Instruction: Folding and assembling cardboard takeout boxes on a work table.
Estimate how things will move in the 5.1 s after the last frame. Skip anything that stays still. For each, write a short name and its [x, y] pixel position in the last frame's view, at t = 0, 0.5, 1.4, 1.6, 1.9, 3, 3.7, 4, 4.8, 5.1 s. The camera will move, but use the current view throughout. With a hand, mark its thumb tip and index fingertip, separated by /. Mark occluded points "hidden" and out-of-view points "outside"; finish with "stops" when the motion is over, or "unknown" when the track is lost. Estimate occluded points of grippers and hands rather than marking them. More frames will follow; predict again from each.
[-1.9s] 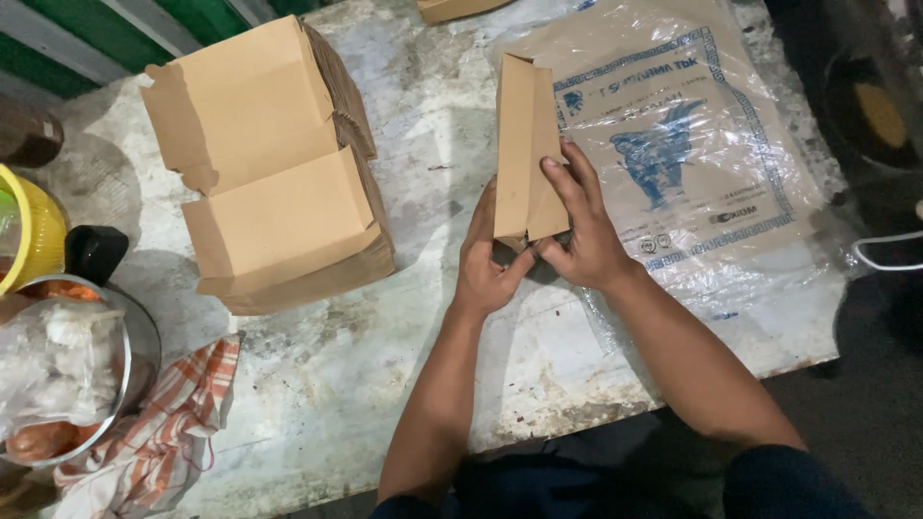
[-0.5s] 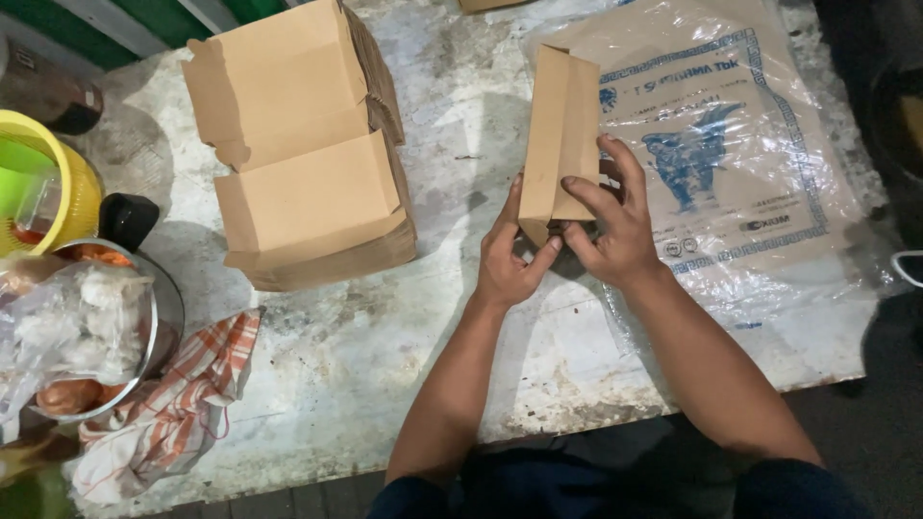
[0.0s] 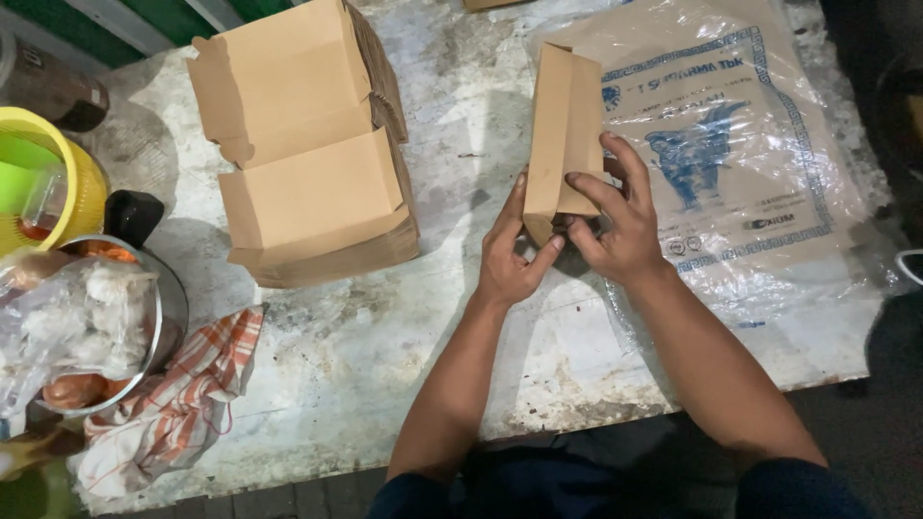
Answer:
brown cardboard takeout box: [562, 138] [563, 142] [597, 135] [614, 96] outside hidden hidden hidden hidden hidden
brown cardboard takeout box: [298, 143] [298, 143] [298, 143] [298, 143] [298, 143] [298, 143] [290, 162] [292, 152] [618, 170] [591, 151]
left hand: [557, 234]/[519, 178] [566, 234]/[532, 179] [577, 222]/[578, 169] [562, 172]/[573, 117] outside unknown
right hand: [570, 207]/[571, 177] [567, 216]/[569, 174] [603, 166]/[614, 144] [616, 188]/[602, 173] [557, 223]/[552, 225] [548, 244]/[551, 242] [551, 238]/[553, 238] [549, 239]/[552, 240] [736, 126]/[653, 127] [740, 132]/[664, 121]

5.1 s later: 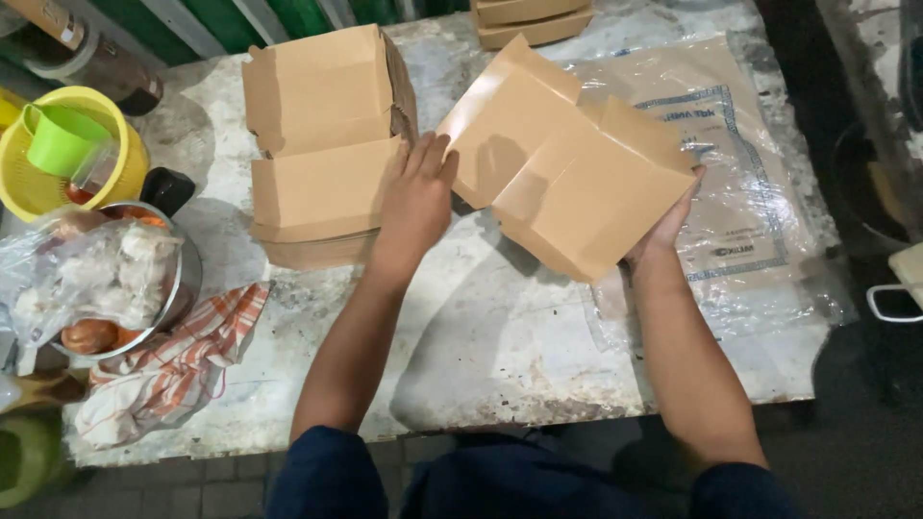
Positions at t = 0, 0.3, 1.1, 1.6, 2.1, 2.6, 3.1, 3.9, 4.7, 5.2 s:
brown cardboard takeout box: [562, 161] [545, 158] [495, 141] [475, 137] [469, 135] [472, 136] [470, 129] [521, 155] [478, 151] [460, 169]
left hand: [458, 181]/[461, 163] [596, 282]/[581, 236] [560, 200]/[550, 205] [528, 199]/[532, 203] [543, 211]/[537, 222] [545, 214]/[539, 222] [535, 208]/[534, 214] [546, 225]/[554, 208] [540, 209]/[544, 208] [540, 211]/[540, 220]
right hand: [689, 161]/[630, 148] [681, 164]/[623, 152] [585, 203]/[563, 189] [565, 245]/[550, 223] [555, 214]/[568, 215] [548, 225]/[576, 214] [547, 226]/[556, 207] [569, 197]/[598, 177] [560, 201]/[553, 203] [561, 208]/[557, 202]

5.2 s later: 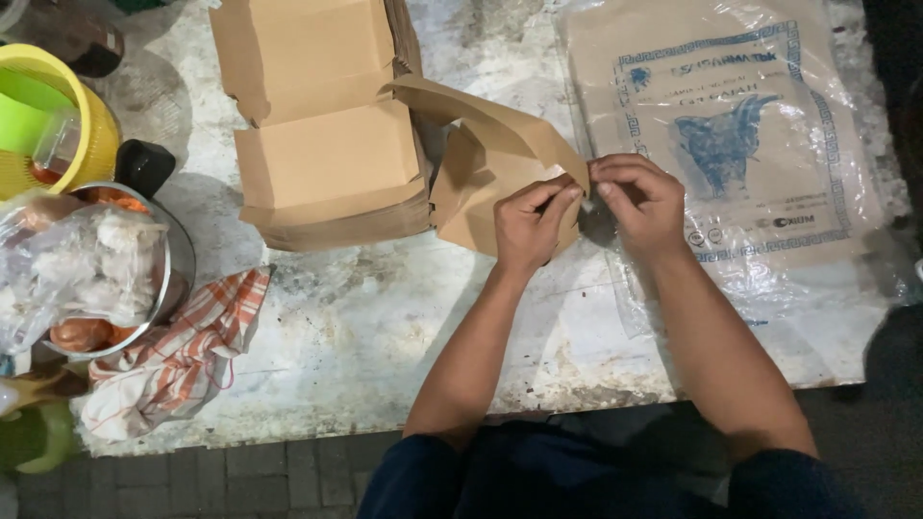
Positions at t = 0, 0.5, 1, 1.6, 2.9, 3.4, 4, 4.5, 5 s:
brown cardboard takeout box: [498, 156] [514, 164] [558, 129] [643, 109] [649, 114] [633, 117] [628, 114] [594, 117] [606, 128]
left hand: [575, 186]/[574, 196] [577, 192]/[592, 173] [605, 217]/[589, 211] [549, 178]/[522, 150] [611, 214]/[604, 174] [573, 189]/[568, 196] [578, 188]/[572, 180] [583, 194]/[561, 168] [582, 188]/[554, 169]
right hand: [600, 182]/[594, 174] [585, 189]/[589, 149] [616, 165]/[610, 145] [686, 134]/[711, 110] [635, 171]/[633, 172] [615, 178]/[618, 186] [601, 182]/[596, 181] [599, 192]/[592, 188] [590, 186]/[595, 177]

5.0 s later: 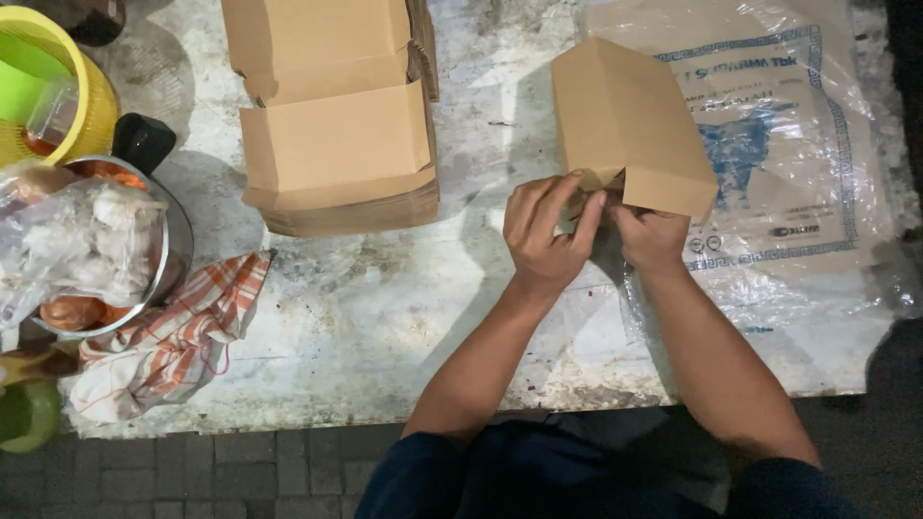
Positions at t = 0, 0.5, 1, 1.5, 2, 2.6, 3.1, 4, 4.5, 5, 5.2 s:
brown cardboard takeout box: [629, 127] [629, 125] [622, 123] [648, 126] [605, 125] [607, 163] [617, 180] [533, 168] [523, 142] stops
left hand: [602, 187]/[576, 166] [586, 185]/[552, 165] [589, 185]/[581, 174] [600, 194]/[582, 176] [537, 167]/[534, 146] [511, 146]/[509, 134] [539, 161]/[531, 155] [626, 209]/[603, 202] [587, 188]/[585, 191] stops
right hand: [605, 186]/[612, 177] [600, 195]/[607, 181] [603, 193]/[610, 179] [603, 188]/[615, 190] [610, 207]/[639, 158] [718, 140]/[704, 109] [683, 145]/[708, 149] [606, 211]/[622, 177] [610, 195]/[616, 191] stops

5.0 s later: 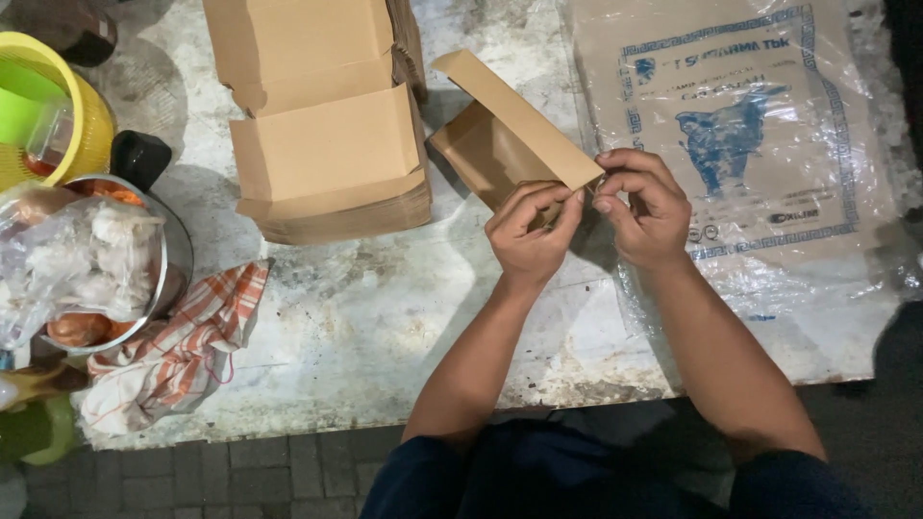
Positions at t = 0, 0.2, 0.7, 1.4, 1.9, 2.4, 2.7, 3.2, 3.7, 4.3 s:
brown cardboard takeout box: [512, 140] [512, 141] [513, 156] [518, 161] [584, 170] [545, 182] [520, 211] [571, 112] [672, 102] [682, 139]
left hand: [580, 188]/[573, 192] [579, 187]/[574, 192] [592, 191]/[587, 195] [594, 201]/[607, 187] [507, 166]/[464, 134] [452, 172]/[447, 150] [434, 182]/[406, 154] [482, 169]/[471, 142] [600, 201]/[606, 189] [583, 193]/[588, 183]
right hand: [597, 196]/[602, 191] [596, 196]/[604, 192] [600, 198]/[605, 188] [601, 196]/[609, 177] [696, 161]/[709, 150] [655, 172]/[693, 155] [609, 215]/[611, 211] [594, 192]/[627, 128] [632, 186]/[654, 169] [608, 193]/[617, 190]

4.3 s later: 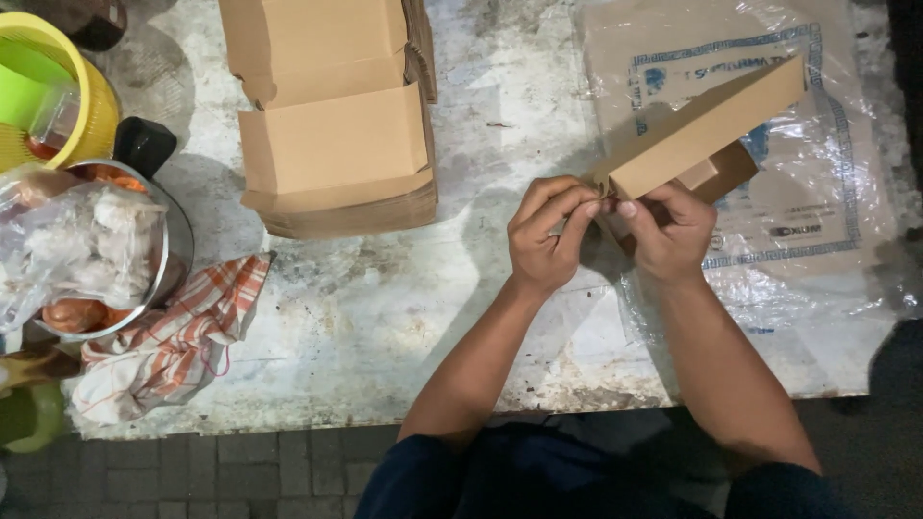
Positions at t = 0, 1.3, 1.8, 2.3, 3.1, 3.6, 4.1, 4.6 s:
brown cardboard takeout box: [692, 147] [678, 151] [672, 145] [610, 124] [628, 97] [605, 107] [595, 109] [580, 103]
left hand: [592, 196]/[598, 187] [596, 197]/[598, 193] [598, 200]/[596, 199] [522, 169]/[492, 153] [602, 201]/[588, 176] [595, 189]/[571, 173] [593, 190]/[567, 185] [597, 194]/[553, 189]
right hand: [614, 199]/[624, 196] [622, 195]/[619, 177] [616, 201]/[611, 178] [736, 154]/[765, 125] [629, 190]/[653, 124] [618, 178]/[612, 165] [608, 183]/[600, 173] [589, 246]/[595, 155]

